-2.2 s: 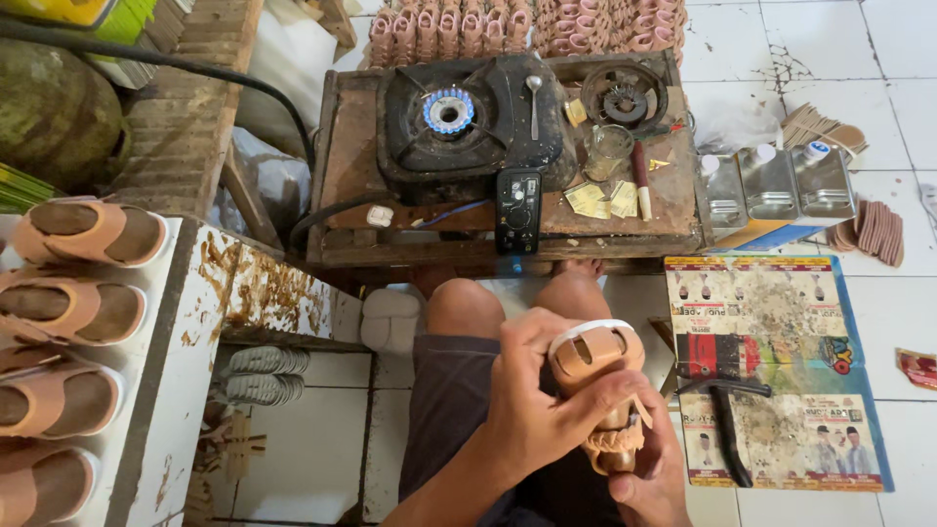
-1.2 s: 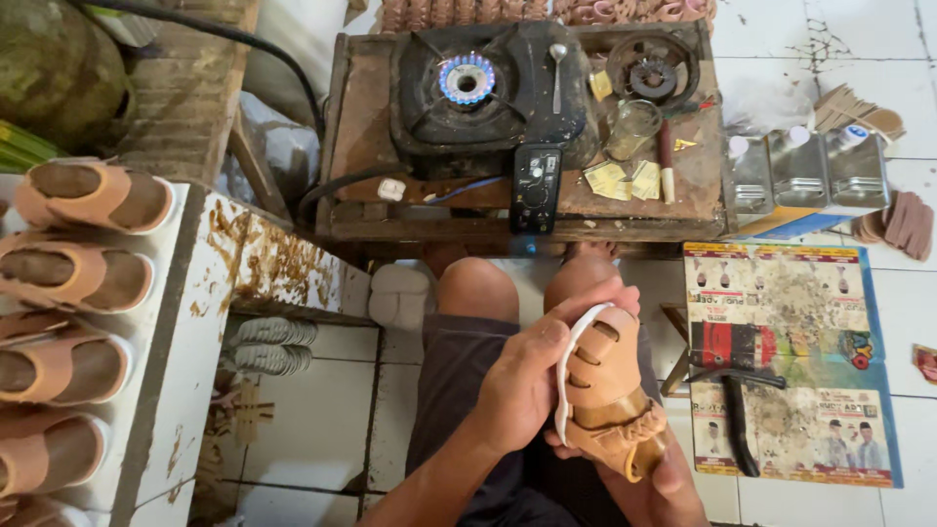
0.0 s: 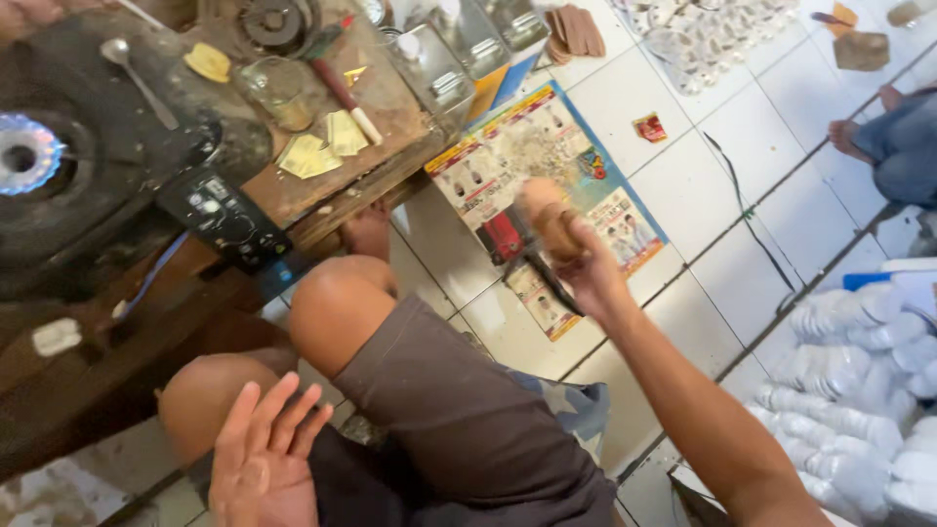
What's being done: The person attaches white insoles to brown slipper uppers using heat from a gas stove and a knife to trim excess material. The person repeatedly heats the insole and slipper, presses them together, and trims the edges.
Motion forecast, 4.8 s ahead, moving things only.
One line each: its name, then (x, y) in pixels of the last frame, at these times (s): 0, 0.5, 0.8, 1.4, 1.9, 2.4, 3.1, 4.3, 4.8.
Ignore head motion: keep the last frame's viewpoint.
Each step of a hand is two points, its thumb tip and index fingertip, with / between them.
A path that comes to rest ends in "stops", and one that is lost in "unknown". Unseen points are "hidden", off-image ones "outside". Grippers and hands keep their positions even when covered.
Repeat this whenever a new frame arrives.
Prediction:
tan sandal with white sole: (550, 220) (590, 219) (589, 217) (462, 165) (415, 308) (428, 282) (342, 406) (309, 373) (369, 389)
left hand: (251, 455)/(251, 382) (360, 403)/(354, 346) (406, 386)/(403, 338) (388, 274)/(400, 241) (427, 334)/(397, 280) (438, 331)/(388, 290) (293, 502)/(228, 399) (263, 448)/(192, 397) (328, 480)/(206, 461)
right hand: (580, 225)/(561, 221) (613, 233)/(640, 220) (602, 233)/(627, 222) (499, 228)/(471, 226) (427, 300)/(394, 233) (415, 328)/(386, 263) (388, 420)/(341, 378) (394, 423)/(343, 347) (433, 463)/(390, 337)

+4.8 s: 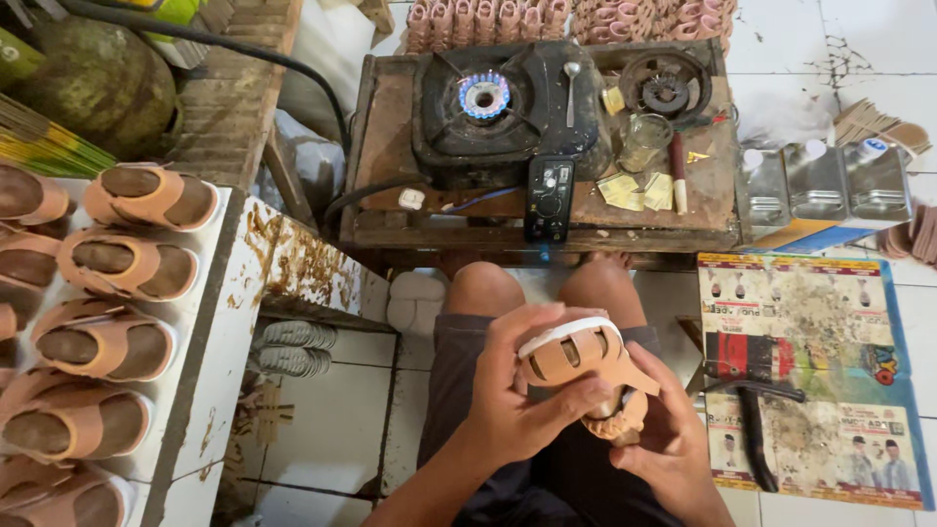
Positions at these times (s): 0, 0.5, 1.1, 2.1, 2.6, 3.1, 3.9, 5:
tan sandal with white sole: (589, 373) (574, 417) (610, 430) (169, 423) outside outside hidden hidden
tan sandal upper on shoe last: hidden hidden hidden outside outside outside (492, 296) (673, 209)
left hand: (598, 388)/(556, 315) (568, 436)/(529, 359) (589, 447)/(590, 377) (142, 506)/(60, 481) outside unknown
right hand: (617, 459)/(633, 351) (631, 502)/(641, 377) (666, 500)/(662, 374) (457, 329)/(433, 274) unknown

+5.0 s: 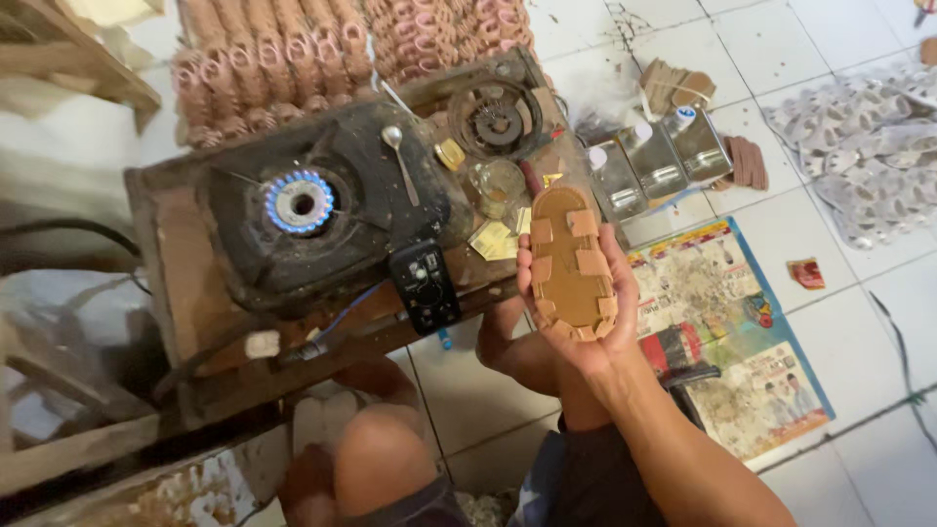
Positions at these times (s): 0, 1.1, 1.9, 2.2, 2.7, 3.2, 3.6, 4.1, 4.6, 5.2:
tan sandal upper on shoe last: (571, 263) (539, 275) (525, 280) (527, 280) (343, 181) (313, 171) (260, 154) (218, 144) (520, 273) (538, 481)
white sandal sole: hidden (239, 157) (257, 170) (208, 206) (375, 373) (416, 373) (402, 374) (383, 373) (391, 416) outside
left hand: (328, 475)/(313, 464) (257, 165)/(161, 136) (265, 187)/(177, 152) (228, 206)/(208, 179) (376, 359)/(383, 323) (397, 353)/(425, 329) (380, 362)/(402, 323) (346, 367)/(357, 312) (309, 424)/(350, 349) outside/(451, 450)
right hand: (611, 227)/(545, 224) (584, 239)/(538, 228) (563, 245)/(525, 235) (563, 245)/(523, 240) (328, 178)/(333, 161) (251, 174)/(291, 157) (227, 169)/(261, 149) (174, 145)/(198, 124) (539, 239)/(467, 248) outside/(566, 451)

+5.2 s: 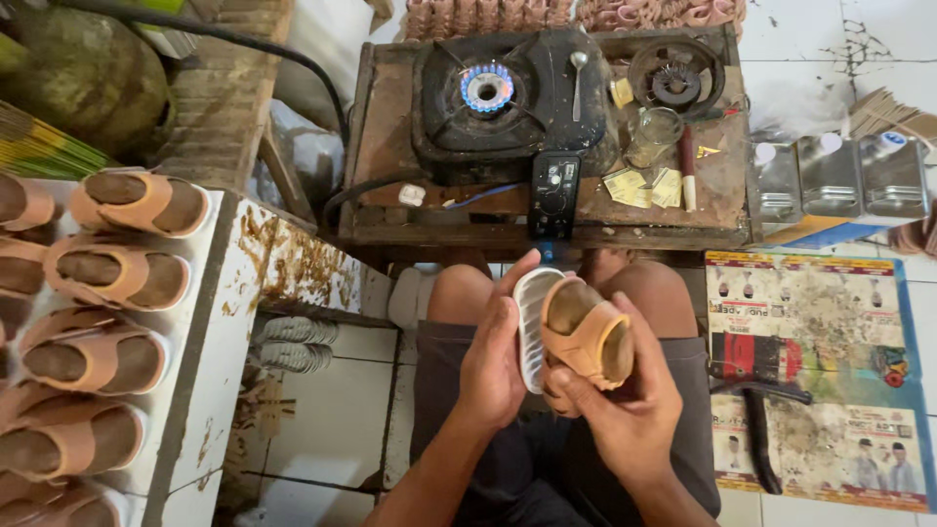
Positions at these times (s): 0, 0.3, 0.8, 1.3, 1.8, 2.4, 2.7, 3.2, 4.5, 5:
tan sandal upper on shoe last: (586, 334) (578, 343) (562, 342) (564, 343) (549, 386) (542, 419) (539, 425) (537, 423) (540, 422) (546, 434)
white sandal sole: (534, 328) (522, 333) (529, 321) (527, 335) (524, 341) (515, 369) (512, 373) (510, 372) (503, 382) (510, 397)
left hand: (503, 300)/(535, 258) (481, 301)/(513, 261) (507, 316)/(529, 272) (510, 321)/(529, 283) (493, 363)/(519, 316) (480, 395)/(508, 344) (476, 402)/(505, 351) (472, 403)/(503, 352) (477, 402)/(506, 358) (485, 427)/(509, 375)
right hand: (564, 372)/(622, 302) (554, 381)/(606, 309) (542, 384)/(587, 310) (542, 381)/(588, 312) (521, 426)/(580, 358) (511, 451)/(567, 381) (507, 460)/(566, 388) (504, 460)/(561, 387) (511, 459)/(559, 385) (511, 475)/(559, 396)

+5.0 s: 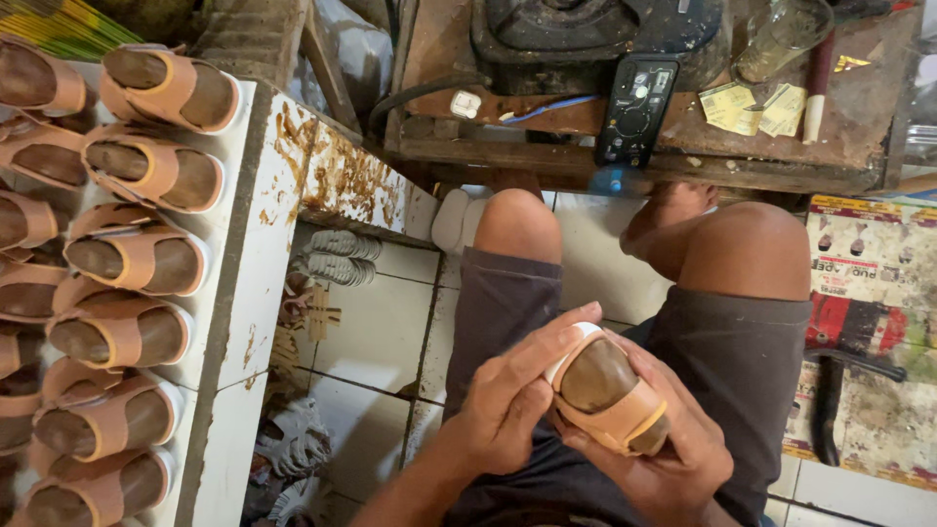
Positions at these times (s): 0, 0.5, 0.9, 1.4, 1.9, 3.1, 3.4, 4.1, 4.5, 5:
tan sandal upper on shoe last: (611, 395) (651, 450) (708, 491) (633, 499) (622, 482) (616, 475) (594, 391) (598, 368) (682, 222) (674, 225)
white sandal sole: (571, 348) (637, 380) (683, 433) (619, 436) (603, 427) (621, 410) (636, 373) (642, 346) (675, 249) (663, 252)
left hand: (542, 381)/(576, 325) (585, 429)/(626, 371) (609, 508)/(656, 408) (594, 432)/(635, 417) (583, 422)/(615, 417) (595, 445)/(611, 406) (590, 376)/(598, 327) (605, 363)/(612, 281) (691, 277)/(680, 176) (689, 263)/(684, 200)
right hand: (561, 428)/(630, 353) (664, 472)/(639, 459) (761, 492)/(764, 413) (652, 504)/(667, 449) (638, 479)/(663, 423) (635, 483)/(666, 392) (670, 453)/(695, 369) (642, 436)/(647, 347) (667, 315)/(733, 266) (693, 273)/(718, 249)

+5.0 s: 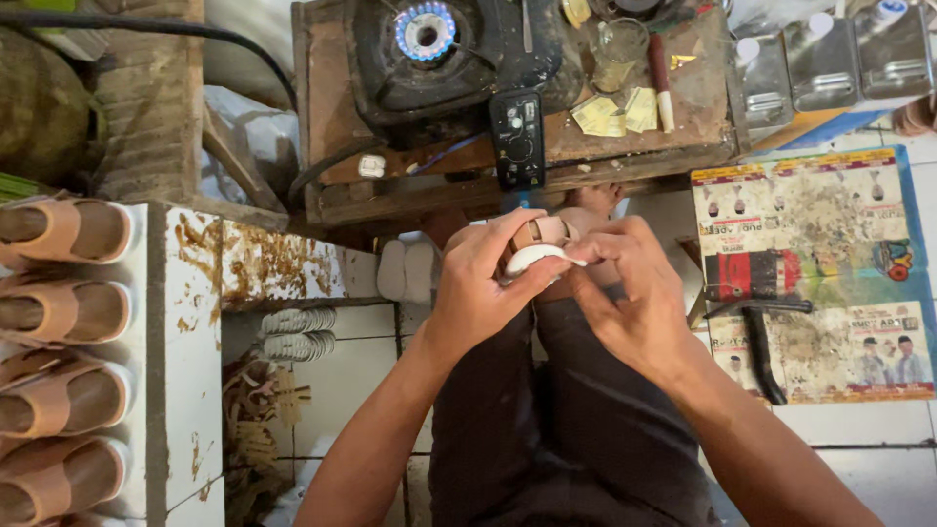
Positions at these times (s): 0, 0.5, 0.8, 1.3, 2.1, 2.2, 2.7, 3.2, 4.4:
tan sandal upper on shoe last: (542, 234) (572, 327) (550, 371) (552, 412) (550, 409) (552, 412) (553, 403) (561, 362) (542, 339)
white sandal sole: (540, 259) (609, 343) (576, 345) (582, 381) (577, 377) (578, 379) (584, 380) (572, 325) (568, 324)
left hand: (563, 262)/(540, 213) (609, 408)/(540, 304) (505, 357)/(529, 285) (544, 418)/(552, 337) (562, 433)/(560, 355) (564, 436)/(561, 358) (560, 423)/(555, 344) (614, 417)/(556, 313) (503, 296)/(528, 266)
right hand: (573, 269)/(580, 245) (600, 364)/(569, 321) (589, 404)/(592, 323) (594, 416)/(580, 349) (595, 386)/(584, 348) (598, 384)/(586, 352) (611, 384)/(594, 354) (588, 442)/(607, 332) (742, 334)/(745, 307)

